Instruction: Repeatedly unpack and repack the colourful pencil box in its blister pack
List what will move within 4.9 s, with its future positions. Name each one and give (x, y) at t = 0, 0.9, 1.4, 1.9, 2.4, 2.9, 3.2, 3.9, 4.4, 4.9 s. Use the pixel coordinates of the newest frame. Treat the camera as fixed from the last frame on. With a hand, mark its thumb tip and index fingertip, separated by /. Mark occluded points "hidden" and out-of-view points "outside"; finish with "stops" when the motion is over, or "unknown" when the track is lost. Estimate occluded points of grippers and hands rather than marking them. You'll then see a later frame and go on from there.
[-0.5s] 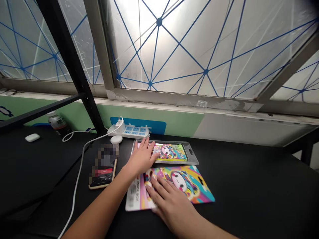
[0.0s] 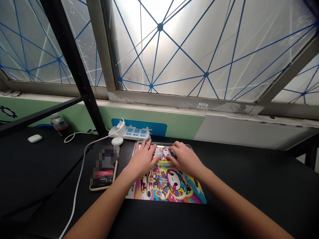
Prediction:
colourful pencil box with green interior: (163, 153) (167, 157) (164, 190) (169, 188) (170, 184) (169, 186) (169, 187) (173, 194) (174, 191) (174, 187)
left hand: (160, 155)/(156, 145) (151, 161)/(155, 153) (146, 204)/(148, 175) (144, 202)/(135, 160) (148, 197)/(144, 173) (146, 191)/(141, 166) (146, 200)/(136, 160) (137, 219)/(144, 171) (147, 199)/(145, 171) (141, 194)/(138, 165)
right hand: (167, 157)/(168, 153) (187, 166)/(183, 155) (187, 215)/(183, 192) (192, 173)/(189, 172) (201, 200)/(195, 183) (179, 180)/(176, 169) (169, 179)/(168, 173) (193, 228)/(186, 221) outside/(199, 185) (199, 202)/(195, 175)

